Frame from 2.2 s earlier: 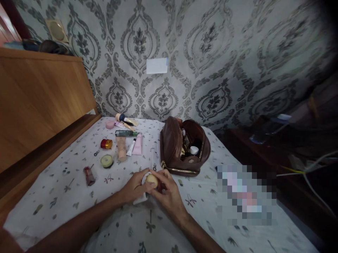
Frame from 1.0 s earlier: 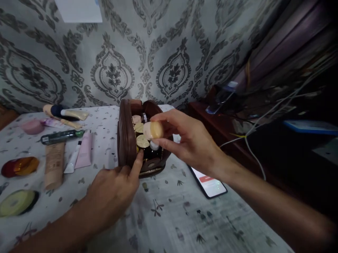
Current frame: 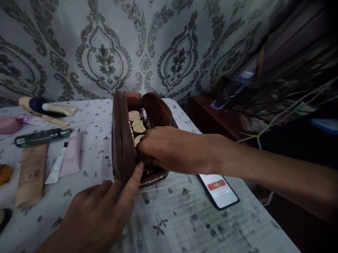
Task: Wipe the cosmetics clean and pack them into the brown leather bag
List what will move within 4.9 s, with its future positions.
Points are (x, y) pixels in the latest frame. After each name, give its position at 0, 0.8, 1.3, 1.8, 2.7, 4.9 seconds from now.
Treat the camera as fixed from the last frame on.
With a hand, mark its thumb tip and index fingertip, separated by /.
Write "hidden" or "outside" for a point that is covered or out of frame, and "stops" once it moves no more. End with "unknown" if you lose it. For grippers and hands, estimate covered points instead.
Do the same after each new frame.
white cleaning wipe: hidden hidden (86, 233) outside outside hidden
left hand: (120, 193)/(142, 166) (97, 221)/(102, 215) (77, 244)/(90, 223) (35, 249)/outside outside unknown
right hand: (151, 155)/(149, 161) (151, 238)/(174, 242) outside outside outside (168, 184)/(153, 179)

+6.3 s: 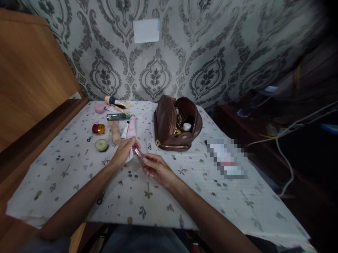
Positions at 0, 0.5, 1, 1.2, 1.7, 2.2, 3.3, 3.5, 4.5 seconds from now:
white cleaning wipe: (129, 155) (132, 153) (136, 151) (137, 151) (139, 154) (137, 151) (144, 155) (142, 152) (137, 149)
pink lip gloss tube: (139, 155) (145, 152) (145, 152) (146, 157) (148, 164) (152, 158) (150, 160) (150, 160) (148, 158)
right hand: (142, 158)/(139, 159) (143, 156)/(145, 155) (147, 153)/(150, 152) (149, 152)/(149, 152) (149, 151)/(147, 158) (154, 148)/(150, 154) (153, 150)/(152, 155) (154, 150)/(154, 153) (150, 154)/(148, 154)

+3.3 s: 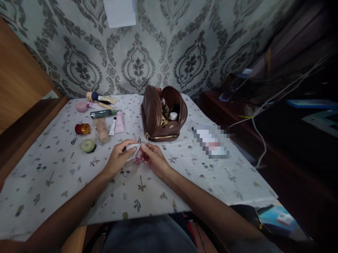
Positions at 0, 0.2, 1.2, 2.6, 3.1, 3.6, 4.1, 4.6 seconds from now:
white cleaning wipe: (133, 150) (130, 147) (125, 145) (137, 156) (133, 151) (128, 148) (137, 158) (128, 148)
pink lip gloss tube: (139, 155) (139, 154) (137, 153) (143, 148) (141, 155) (139, 153) (141, 147) (137, 153)
left hand: (138, 147)/(139, 145) (135, 144)/(135, 143) (130, 143)/(132, 142) (139, 155)/(146, 155) (134, 149)/(140, 148) (133, 147)/(136, 146) (140, 157)/(144, 157) (132, 147)/(135, 147)
right hand: (141, 144)/(141, 149) (142, 143)/(142, 146) (138, 148)/(137, 149) (145, 142)/(145, 145) (139, 148)/(138, 150) (139, 148)/(137, 147) (142, 144)/(142, 141) (136, 151)/(135, 149)

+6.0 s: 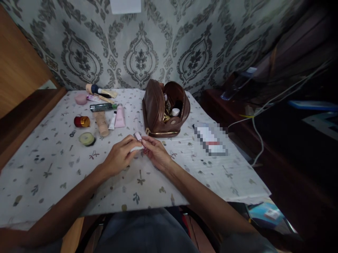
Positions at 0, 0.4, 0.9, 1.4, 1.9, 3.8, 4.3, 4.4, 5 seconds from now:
white cleaning wipe: (136, 149) (126, 140) (137, 151) (126, 140) (136, 152) hidden hidden hidden (143, 141)
pink lip gloss tube: (139, 139) (137, 145) (140, 140) (137, 144) (140, 140) (176, 112) (178, 115) stops
left hand: (138, 148)/(143, 147) (129, 138)/(132, 137) (138, 151)/(144, 150) (130, 138)/(133, 137) (138, 151)/(143, 151) unknown
right hand: (141, 141)/(141, 139) (138, 144)/(135, 145) (141, 141)/(139, 141) (138, 144)/(134, 146) (140, 142)/(138, 141) (180, 115)/(173, 105) (188, 113)/(181, 106) (189, 116)/(182, 113) (140, 159)/(137, 154)

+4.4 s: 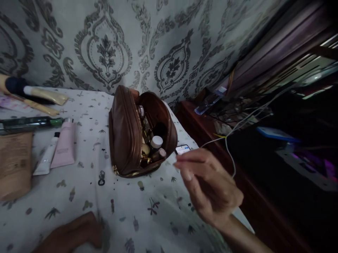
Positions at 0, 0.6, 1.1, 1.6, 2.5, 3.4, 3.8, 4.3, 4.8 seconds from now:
white cleaning wipe: hidden (96, 215) (37, 228) outside outside outside outside outside hidden
round green jar: outside outside outside outside (45, 193) (46, 195) (36, 197) (34, 204) (23, 214)
right hand: (180, 169)/(170, 167) outside outside outside (19, 223)/(31, 195) (9, 234)/(25, 205) outside/(25, 199) outside/(17, 209) outside

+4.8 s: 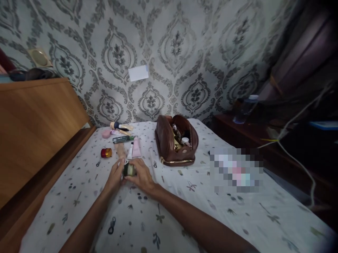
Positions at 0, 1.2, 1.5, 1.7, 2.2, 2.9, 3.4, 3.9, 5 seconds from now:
white cleaning wipe: hidden (133, 167) (129, 167) (124, 168) (125, 173) (124, 176) hidden hidden hidden
round green jar: (129, 170) (137, 167) (133, 171) (131, 170) (129, 172) (129, 172) (147, 164) (196, 127) hidden
right hand: (125, 176)/(127, 166) (131, 171)/(130, 160) (128, 176)/(128, 167) (127, 177)/(130, 166) (127, 181)/(129, 164) (129, 178)/(133, 165) (142, 173)/(146, 159) (189, 134)/(192, 125) (181, 139)/(176, 137)

